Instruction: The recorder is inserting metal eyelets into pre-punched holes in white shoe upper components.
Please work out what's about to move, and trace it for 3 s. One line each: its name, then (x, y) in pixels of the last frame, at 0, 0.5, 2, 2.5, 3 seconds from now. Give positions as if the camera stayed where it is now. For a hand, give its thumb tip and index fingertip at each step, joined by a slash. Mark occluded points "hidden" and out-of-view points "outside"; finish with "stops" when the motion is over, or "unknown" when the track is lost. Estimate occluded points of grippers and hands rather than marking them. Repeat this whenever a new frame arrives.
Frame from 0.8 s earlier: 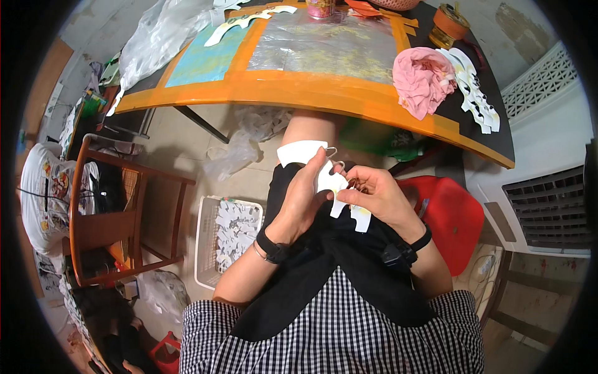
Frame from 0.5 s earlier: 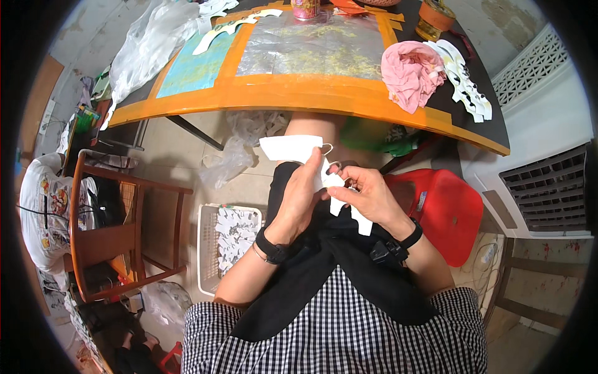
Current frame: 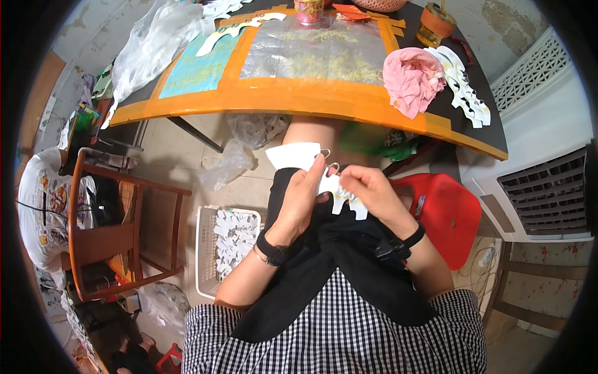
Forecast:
white shoe upper piece with metal rings: (329, 182) (325, 182) (424, 70) stops
white shoe upper piece with metal rings: (461, 82) (461, 82) (455, 95) (470, 75) (381, 102)
left hand: (318, 154)/(333, 169) (337, 194)/(336, 177) (373, 154)/(378, 151) (373, 154)/(378, 149) (384, 109)/(387, 97)
right hand: (338, 179)/(336, 187) (340, 193)/(342, 195) (451, 85)/(460, 82) (478, 56)/(483, 62) (396, 93)/(408, 85)

